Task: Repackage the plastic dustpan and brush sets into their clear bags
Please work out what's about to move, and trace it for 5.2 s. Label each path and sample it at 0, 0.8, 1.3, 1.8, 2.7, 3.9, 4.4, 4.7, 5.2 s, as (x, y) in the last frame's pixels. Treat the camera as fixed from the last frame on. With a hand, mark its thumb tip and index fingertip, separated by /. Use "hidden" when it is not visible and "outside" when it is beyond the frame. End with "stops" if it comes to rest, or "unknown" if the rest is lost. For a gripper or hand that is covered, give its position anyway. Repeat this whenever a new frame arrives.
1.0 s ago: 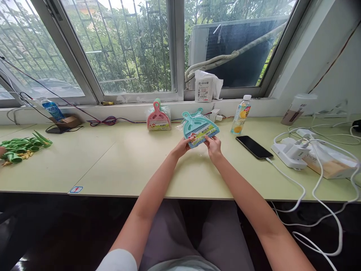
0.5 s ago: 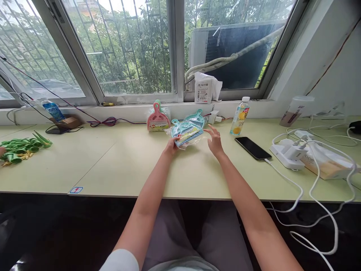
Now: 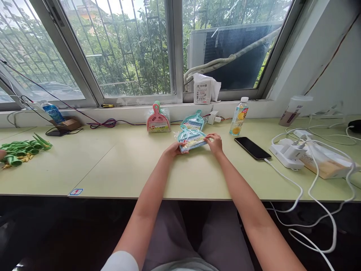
bagged teal dustpan and brush set: (191, 139) (199, 135) (191, 131) (166, 129) (155, 123) stops
teal dustpan: (194, 122) (194, 122) (194, 122) (194, 122) (194, 122) (196, 130) (192, 139) stops
teal hand brush with blue bristles: (194, 123) (194, 123) (194, 123) (194, 123) (194, 123) (197, 131) (192, 140) stops
colorful paper label card: (193, 127) (193, 127) (193, 127) (193, 127) (193, 127) (199, 136) (193, 146) (196, 144) (196, 142)
clear plastic bag: (194, 123) (194, 123) (194, 123) (194, 123) (194, 123) (196, 132) (191, 141) stops
left hand: (186, 144)/(188, 143) (194, 145)/(191, 136) (181, 138)/(176, 130) (156, 135)/(156, 132) (144, 135)/(146, 135) (149, 138)/(152, 139) (174, 138)/(173, 137) (183, 138)/(177, 133) (183, 139)/(183, 137)
right hand: (204, 137)/(204, 139) (209, 138)/(214, 134) (199, 144)/(202, 135) (176, 138)/(178, 135) (165, 131)/(169, 131) (209, 133)/(211, 131) (209, 141)/(208, 138) (207, 137)/(207, 135) (208, 131)/(208, 130)

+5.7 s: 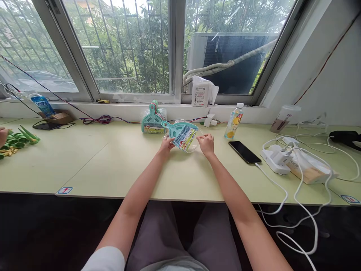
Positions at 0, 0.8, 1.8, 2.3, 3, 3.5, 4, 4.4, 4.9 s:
teal dustpan: (183, 134) (182, 135) (190, 139) (201, 135) (179, 140) (188, 148) (180, 145) (178, 149) (176, 150)
teal hand brush with blue bristles: (183, 134) (182, 135) (190, 139) (200, 135) (179, 142) (188, 149) (200, 140) (203, 154) (203, 155)
colorful paper label card: (188, 139) (188, 141) (197, 143) (205, 139) (207, 136) (227, 146) stops
clear plastic bag: (184, 136) (180, 136) (172, 135) (132, 143) stops
left hand: (175, 138)/(173, 134) (176, 138)/(174, 135) (162, 132)/(166, 134) (158, 133)/(162, 135) (169, 135)/(171, 139) (182, 139)/(185, 140) (171, 137)/(173, 140) (168, 142)/(169, 145) (162, 138)/(164, 141)
right hand: (199, 136)/(198, 139) (190, 140)/(191, 145) (199, 139)/(201, 136) (205, 137)/(209, 136) (210, 137)/(205, 143) (189, 140)/(191, 142) (200, 132)/(196, 137) (206, 143)/(207, 145) (206, 140)/(207, 143)

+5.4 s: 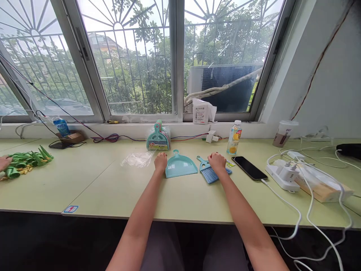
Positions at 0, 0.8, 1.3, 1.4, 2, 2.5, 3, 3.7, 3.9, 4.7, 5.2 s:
teal dustpan: (180, 166) (181, 166) (177, 164) (177, 163) (185, 164) (201, 170) (201, 171) (200, 169) (196, 162) (180, 155) (179, 155)
teal hand brush with blue bristles: (207, 171) (207, 171) (205, 172) (205, 172) (204, 167) (202, 171) (202, 172) (201, 171) (195, 163) (180, 157) (180, 157)
colorful paper label card: (230, 163) (230, 163) (230, 163) (230, 163) (230, 163) (230, 163) (230, 163) (230, 163) (230, 163) (203, 160) (196, 165)
left hand: (164, 154)/(167, 156) (170, 158)/(172, 158) (165, 157)/(167, 157) (165, 157)/(167, 157) (173, 160)/(172, 164) (183, 165)/(186, 161) (181, 164)/(187, 164) (183, 161)/(187, 157) (190, 155)/(188, 150) (176, 154)/(175, 152) (175, 154)/(172, 152)
right hand: (211, 156)/(211, 158) (203, 162)/(209, 163) (199, 165)/(203, 165) (200, 166)/(203, 165) (202, 160)/(203, 159) (194, 165)/(196, 164) (193, 166)/(194, 165) (193, 164)/(194, 163) (194, 154)/(197, 154) (209, 162)/(202, 162) (203, 164)/(195, 163)

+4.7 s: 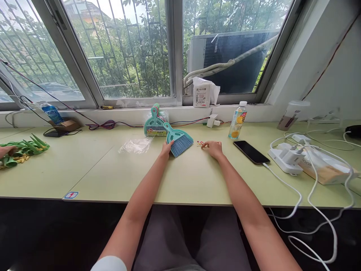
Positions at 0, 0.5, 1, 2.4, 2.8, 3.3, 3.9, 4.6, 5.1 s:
teal dustpan: (179, 141) (178, 141) (179, 141) (187, 143) (185, 144) (187, 143) (186, 142) (186, 141) (184, 137)
colorful paper label card: (203, 145) (195, 151) (198, 153) (191, 151) (191, 153) (188, 153) (187, 149) (188, 147) (187, 142)
left hand: (175, 139)/(173, 138) (174, 139)/(171, 138) (174, 140)/(172, 138) (184, 141)/(185, 141) (182, 140)/(184, 140) (186, 147)/(183, 141) (185, 145)/(182, 139) (184, 144)/(180, 138) (182, 140)/(180, 137)
right hand: (208, 147)/(202, 147) (203, 149)/(195, 148) (201, 148)/(199, 145) (189, 147)/(191, 148) (189, 148)/(191, 149) (191, 148)/(194, 148) (192, 144)/(194, 143) (197, 140)/(202, 135) (188, 144)/(188, 142)

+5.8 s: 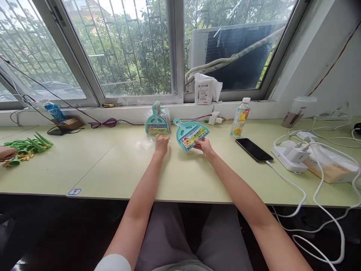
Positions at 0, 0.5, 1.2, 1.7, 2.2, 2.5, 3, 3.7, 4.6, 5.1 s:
teal dustpan: (191, 135) (195, 134) (192, 138) (186, 143) (189, 139) (185, 140) (184, 140) (189, 134) (188, 134) (189, 130)
teal hand brush with blue bristles: (190, 134) (195, 133) (192, 136) (186, 142) (189, 138) (185, 138) (184, 138) (189, 133) (188, 133) (189, 130)
clear plastic bag: (159, 132) (164, 130) (167, 140) (163, 126) (166, 123) (168, 122) (170, 123) (174, 126) (175, 125) (179, 124)
left hand: (168, 143)/(172, 141) (169, 139)/(176, 142) (172, 144)/(169, 143) (160, 136)/(160, 136) (164, 135)/(166, 133) (171, 133)/(164, 127) (165, 129)/(166, 130) (177, 134)/(184, 136) (181, 139)/(187, 142) (180, 135)/(186, 134)

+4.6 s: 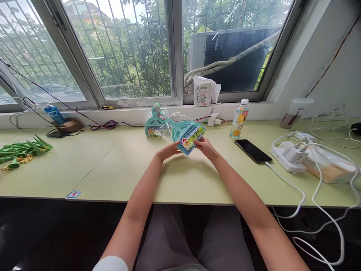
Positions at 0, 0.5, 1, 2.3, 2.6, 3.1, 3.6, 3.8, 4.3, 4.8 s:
teal dustpan: (187, 135) (189, 132) (191, 131) (194, 131) (192, 131) (193, 130) (190, 132) (190, 132) (190, 131) (188, 133)
teal hand brush with blue bristles: (187, 135) (189, 132) (191, 131) (194, 131) (192, 131) (193, 130) (190, 132) (190, 132) (190, 131) (188, 133)
clear plastic bag: (175, 127) (178, 126) (183, 127) (191, 129) (189, 129) (190, 129) (189, 130) stops
left hand: (181, 141)/(187, 144) (180, 136)/(186, 136) (190, 141)/(188, 137) (190, 143)/(187, 136) (190, 143)/(188, 137) (187, 138)/(186, 133) (187, 141)/(185, 135) (187, 141)/(184, 134) (184, 137)/(187, 135) (183, 137)/(186, 137)
right hand: (193, 140)/(193, 138) (193, 138)/(195, 136) (194, 137)/(197, 135) (204, 131)/(203, 133) (197, 138)/(201, 134) (197, 137)/(202, 134) (195, 139)/(199, 135) stops

